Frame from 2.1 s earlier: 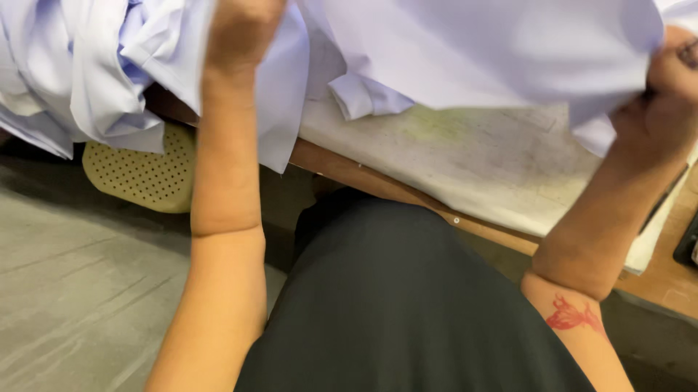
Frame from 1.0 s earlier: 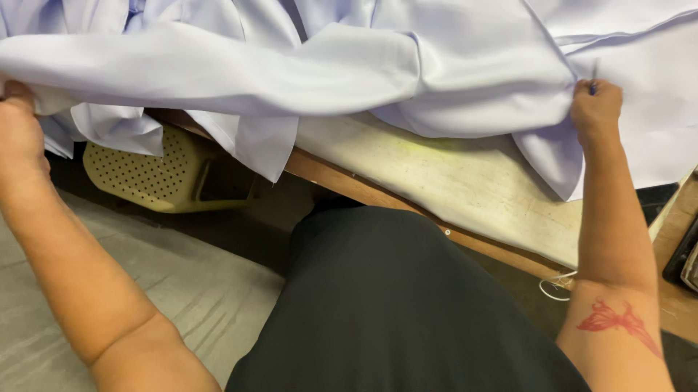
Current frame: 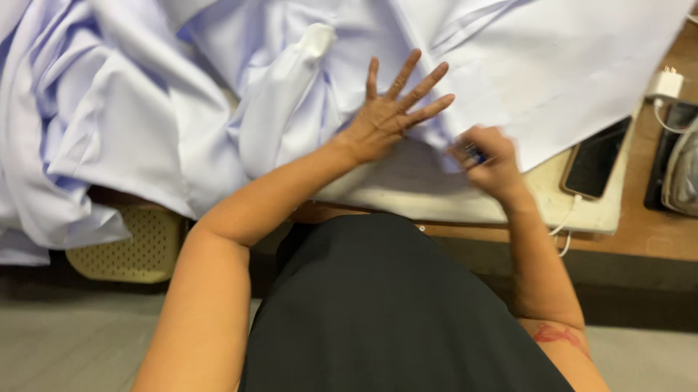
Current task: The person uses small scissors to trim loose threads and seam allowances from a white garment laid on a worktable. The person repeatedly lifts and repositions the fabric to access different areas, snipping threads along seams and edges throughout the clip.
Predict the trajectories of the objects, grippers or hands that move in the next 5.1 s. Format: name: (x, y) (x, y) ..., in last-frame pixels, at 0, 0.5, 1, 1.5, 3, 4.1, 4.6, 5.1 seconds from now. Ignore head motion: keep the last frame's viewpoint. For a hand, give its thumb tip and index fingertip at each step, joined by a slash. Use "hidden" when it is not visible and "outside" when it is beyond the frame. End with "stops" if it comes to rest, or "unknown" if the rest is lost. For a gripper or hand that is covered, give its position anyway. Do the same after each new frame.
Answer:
white long-sleeved garment: (425, 76) (381, 94) (349, 94) (344, 108) (395, 49) (434, 73) (426, 81) (431, 87)
blue-handled thread snips: (473, 152) (481, 188) (471, 187) (461, 210) (418, 104) (426, 142) (442, 137) (446, 134)
left hand: (405, 123)/(442, 100) (238, 118)/(249, 117) (182, 119)/(185, 103) (175, 121)/(181, 106) (329, 189)/(334, 141) (383, 136)/(383, 132) (370, 126)/(381, 133) (384, 137)/(413, 138)
right hand: (452, 148)/(459, 144) (487, 191)/(485, 167) (486, 169)/(476, 169) (475, 221)/(462, 195) (385, 121)/(387, 110) (394, 143)/(423, 106) (421, 137)/(417, 132) (434, 132)/(426, 133)

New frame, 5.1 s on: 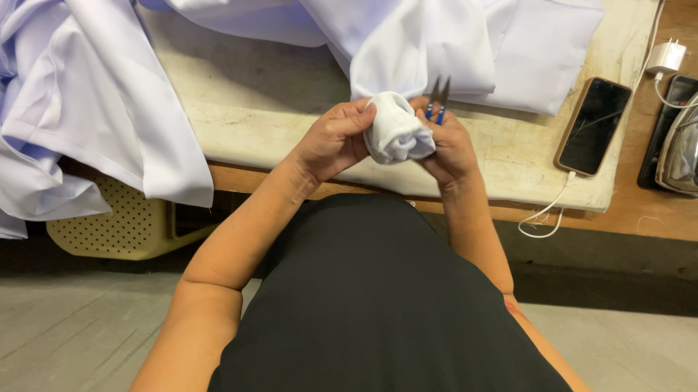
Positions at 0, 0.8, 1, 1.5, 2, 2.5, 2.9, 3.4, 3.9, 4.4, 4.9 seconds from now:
white long-sleeved garment: (420, 54) (411, 56) (411, 56) (409, 61) (409, 66) (408, 67) (415, 64) (415, 63) (422, 65) (422, 68) (424, 70)
blue-handled thread snips: (436, 107) (456, 106) (456, 97) (432, 142) (421, 143) (421, 142) (427, 142) (446, 114) (458, 146) (453, 145) (459, 149)
left hand: (368, 108)/(400, 110) (396, 147)/(382, 139) (393, 143)/(396, 119) (396, 147)/(414, 111) (395, 150)/(416, 109) (395, 149)/(415, 104) (398, 148)/(417, 101) (394, 141)/(407, 132) (416, 140)/(422, 116) (418, 143)/(426, 119) (418, 148)/(428, 125)
right hand: (423, 105)/(415, 106) (421, 113)/(418, 120) (426, 102)/(422, 114) (417, 136)/(430, 138) (406, 140)/(422, 146) (406, 138)/(423, 146) (414, 134)/(423, 141) (421, 114)/(424, 123) (435, 140)/(456, 150) (428, 140)/(454, 145) (433, 145)/(454, 153)

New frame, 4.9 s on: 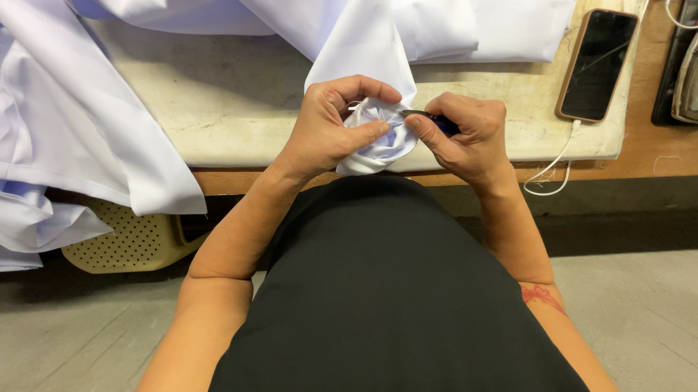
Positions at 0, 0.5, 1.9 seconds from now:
right hand: (404, 119)/(429, 124) (408, 119)/(428, 123) (419, 117)/(445, 131)

